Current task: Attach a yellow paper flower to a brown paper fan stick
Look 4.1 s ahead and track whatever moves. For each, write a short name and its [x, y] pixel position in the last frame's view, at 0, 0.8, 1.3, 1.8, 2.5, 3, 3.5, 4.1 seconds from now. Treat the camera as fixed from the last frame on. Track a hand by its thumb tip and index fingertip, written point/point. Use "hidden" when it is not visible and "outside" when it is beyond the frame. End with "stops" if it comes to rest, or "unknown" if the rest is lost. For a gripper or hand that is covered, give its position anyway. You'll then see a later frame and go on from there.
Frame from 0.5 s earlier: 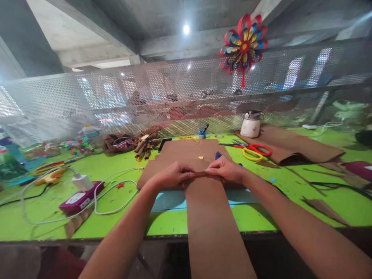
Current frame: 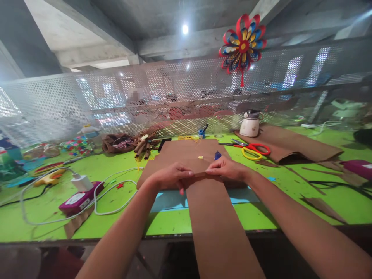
long brown paper strip: [215, 221] [212, 222] [210, 219] [200, 212] [203, 216] [200, 210] [192, 208] [193, 215]
left hand: [195, 175]/[194, 184] [197, 177]/[196, 181] [195, 173]/[194, 179] [193, 168]/[192, 175] [195, 171]/[196, 176] [191, 167]/[191, 173] [200, 176]/[203, 179] [199, 172]/[197, 173]
right hand: [207, 173]/[209, 180] [208, 172]/[212, 181] [206, 171]/[207, 178] [206, 167]/[209, 175] [206, 169]/[214, 177] [210, 158]/[205, 162] [208, 171]/[201, 169] [203, 173]/[201, 174]

